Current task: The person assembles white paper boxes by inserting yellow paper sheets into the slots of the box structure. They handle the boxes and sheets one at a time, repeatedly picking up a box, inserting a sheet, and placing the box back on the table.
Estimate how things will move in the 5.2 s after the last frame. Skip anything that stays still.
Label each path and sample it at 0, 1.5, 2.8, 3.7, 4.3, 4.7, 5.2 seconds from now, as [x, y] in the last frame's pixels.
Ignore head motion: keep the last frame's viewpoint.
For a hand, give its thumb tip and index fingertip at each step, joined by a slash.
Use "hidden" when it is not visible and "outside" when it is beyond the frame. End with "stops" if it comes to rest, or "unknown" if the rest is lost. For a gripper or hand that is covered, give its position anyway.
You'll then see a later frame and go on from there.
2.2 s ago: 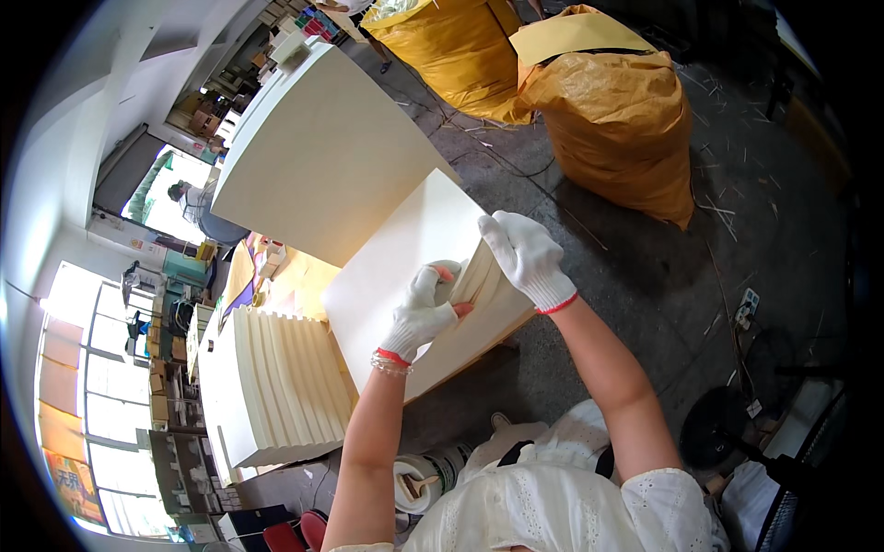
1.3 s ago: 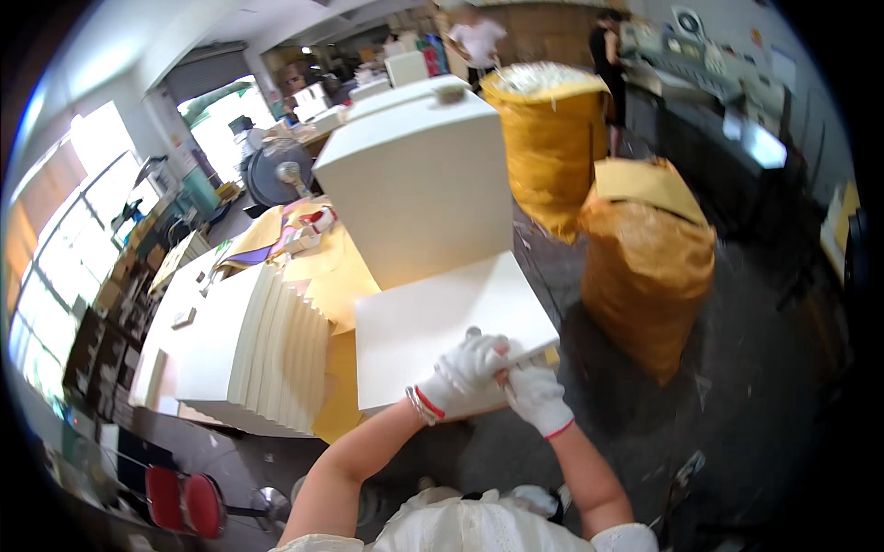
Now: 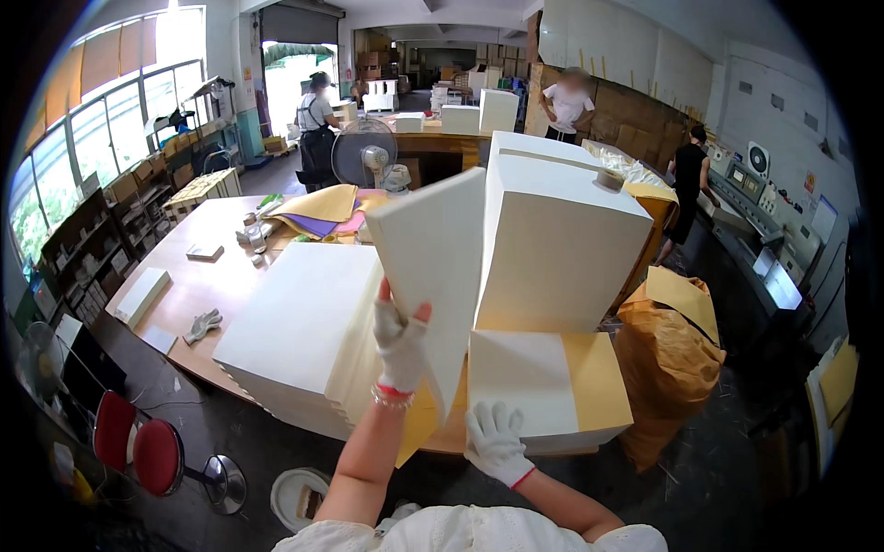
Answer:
batch of white paper sheets: [435, 269] [312, 316] [292, 317] [291, 315] [307, 300] stops
left hand: [425, 301]/[392, 269] [264, 281]/[264, 279] [232, 369]/[230, 347] [229, 366]/[229, 349] [378, 433]/[372, 430] [563, 414]/[568, 411] [557, 418]/[564, 407]
right hand: [471, 451]/[473, 414] [339, 342]/[365, 339] [335, 402]/[334, 362] [338, 407]/[339, 365] [545, 436]/[550, 423] [611, 412]/[616, 423] [626, 385]/[620, 398]

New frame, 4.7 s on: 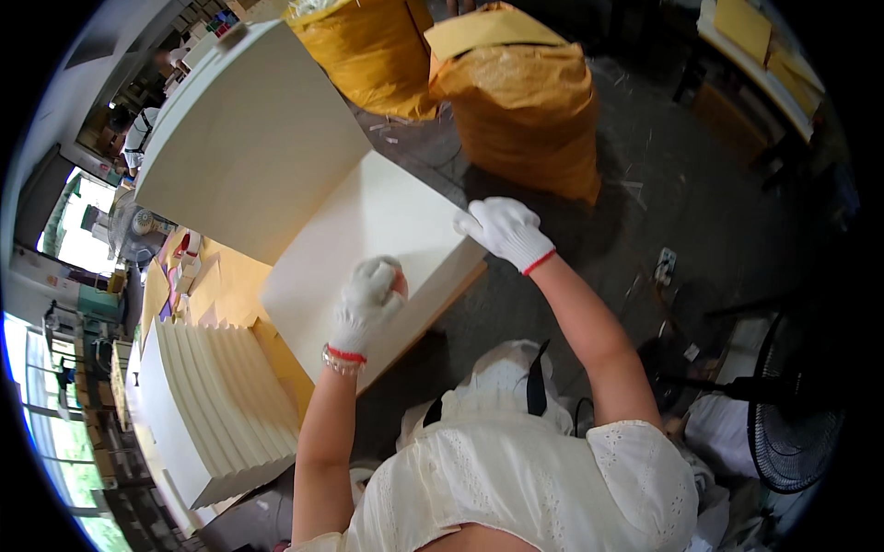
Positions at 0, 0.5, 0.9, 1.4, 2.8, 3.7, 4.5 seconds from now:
batch of white paper sheets: [366, 248] [348, 257] [355, 243] [352, 245] [349, 268] [180, 337] [107, 350]
left hand: [392, 285]/[394, 277] [396, 290]/[387, 276] [399, 292]/[385, 270] [387, 291]/[381, 274] [410, 295]/[402, 274] [167, 384]/[152, 386] [78, 355]/[48, 350]
right hand: [457, 223]/[483, 222] [419, 198]/[440, 209] [444, 194]/[446, 211] [444, 194]/[452, 212] [420, 298]/[420, 289] [371, 395]/[329, 366] [180, 392]/[165, 370]

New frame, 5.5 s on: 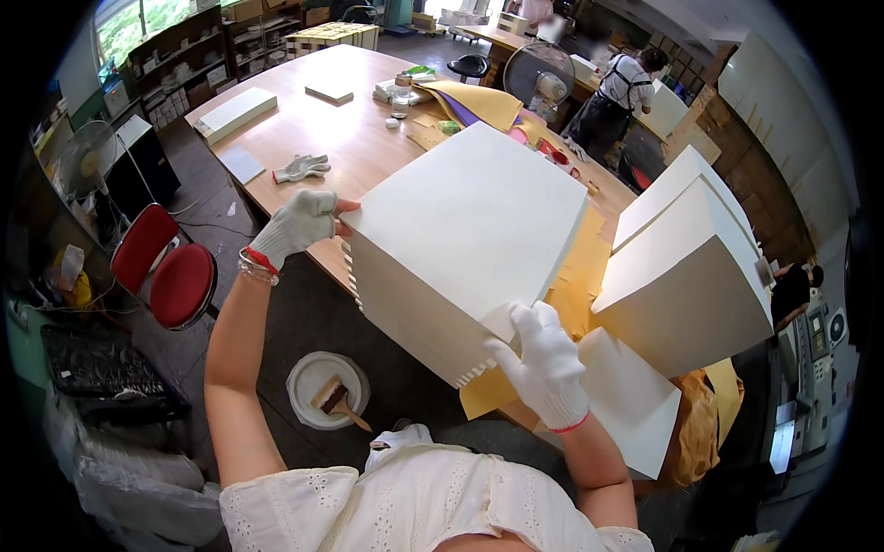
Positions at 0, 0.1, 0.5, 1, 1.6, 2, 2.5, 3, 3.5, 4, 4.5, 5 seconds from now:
batch of white paper sheets: [470, 221] [469, 222] [473, 222] [527, 212] [527, 212] [527, 212] [527, 212] [527, 212] hidden hidden hidden hidden
batch of white paper sheets: [624, 400] [624, 400] [624, 400] [624, 400] [640, 414] [646, 420] stops
left hand: [334, 223]/[356, 207] [334, 224]/[355, 208] [329, 226]/[342, 207] [562, 420]/[566, 410] [626, 447]/[629, 447] [624, 444]/[633, 443] [633, 474]/[649, 465] [638, 466]/[648, 463] [659, 468]/[664, 454] [636, 463]/[660, 459] [632, 453]/[659, 462] [631, 458]/[662, 460]
right hand: [493, 344]/[516, 312] [493, 346]/[515, 312] [498, 348]/[509, 317] [593, 456]/[597, 448] [664, 462]/[651, 466] [668, 489]/[650, 483] [592, 508]/[580, 504] [583, 514]/[580, 511] [559, 521]/[553, 516] [523, 523]/[516, 518] [510, 519]/[504, 513] [502, 517]/[498, 512]

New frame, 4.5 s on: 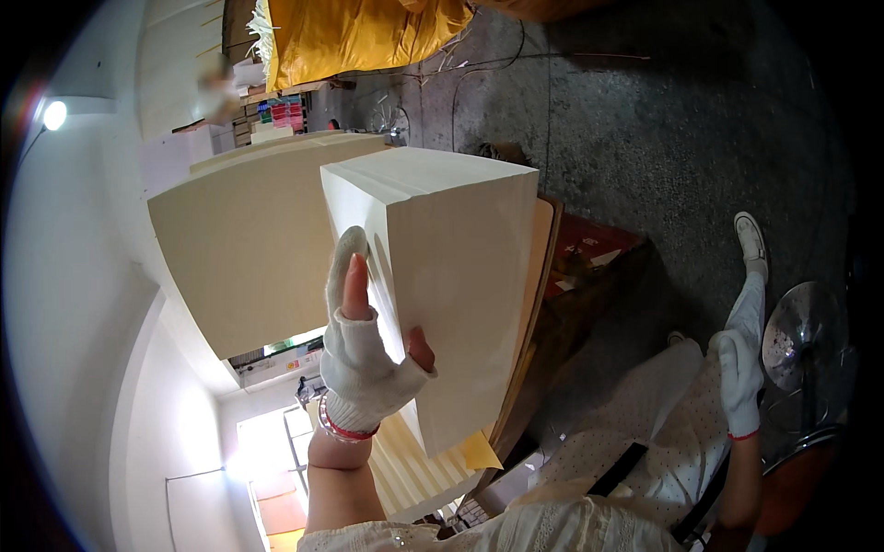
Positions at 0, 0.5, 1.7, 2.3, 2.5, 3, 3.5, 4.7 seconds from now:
batch of white paper sheets: [370, 262] [370, 262] [382, 267] [387, 269] [382, 270] [379, 270] [377, 269] [359, 264]
left hand: [401, 325]/[347, 251] [408, 323]/[338, 249] [419, 330]/[335, 241] [423, 337]/[330, 245] [421, 336]/[324, 247] [423, 336]/[318, 245] [427, 336]/[318, 243] [362, 321]/[383, 301]
right hand: [729, 343]/[720, 342] [727, 349]/[723, 342] [463, 309]/[482, 198] [468, 329]/[428, 305] [466, 327]/[435, 308] [468, 327]/[424, 307] [467, 326]/[422, 304] [391, 385]/[380, 296]

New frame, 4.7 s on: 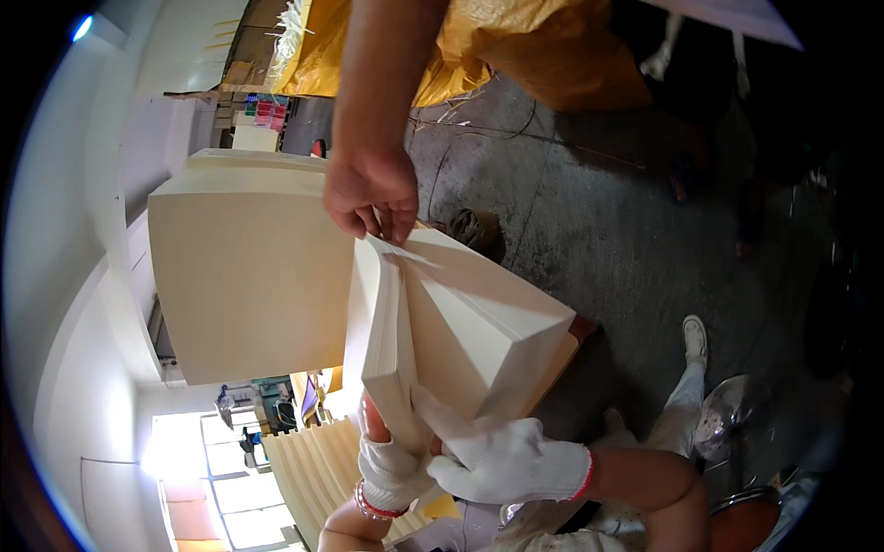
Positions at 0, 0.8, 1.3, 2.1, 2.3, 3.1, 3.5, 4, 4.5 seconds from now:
batch of white paper sheets: [380, 338] [357, 370] [277, 440] [282, 511] [279, 505] [269, 507] [224, 512] [438, 453] [450, 426]
left hand: [407, 407]/[412, 384] [428, 453]/[377, 422] [311, 480]/[294, 474] [296, 524]/[297, 519] [295, 517]/[295, 516] [261, 510]/[261, 508] [244, 521]/[240, 520] [470, 524]/[434, 515] [389, 417]/[375, 406]
right hand: [437, 464]/[428, 389] [392, 440]/[390, 401] [389, 426]/[365, 392] [455, 491]/[413, 478] [446, 496]/[405, 473] [466, 492]/[423, 481] [359, 479]/[376, 446] [438, 301]/[466, 307] [491, 401]/[467, 323]

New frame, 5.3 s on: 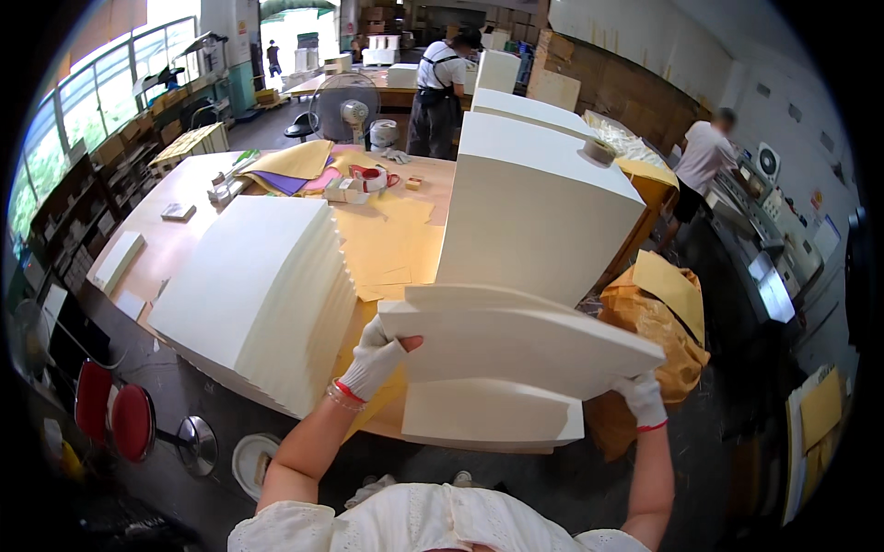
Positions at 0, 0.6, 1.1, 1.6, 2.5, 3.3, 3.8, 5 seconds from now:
batch of white paper sheets: [518, 345] [516, 362] [519, 360] [508, 371] [500, 376] [501, 344] [273, 258] [241, 281]
left hand: [416, 339]/[413, 320] [413, 332]/[409, 311] [397, 333]/[387, 316] [421, 347]/[407, 319] [394, 337]/[388, 324] [403, 350]/[404, 336] [198, 323]/[201, 304] [166, 360]/[158, 335]
right hand: [611, 381]/[626, 351] [606, 356]/[628, 320] [612, 347]/[643, 310] [607, 371]/[625, 338] [583, 385]/[606, 353] [590, 373]/[592, 358] [371, 139]/[360, 136] [291, 183]/[294, 183]

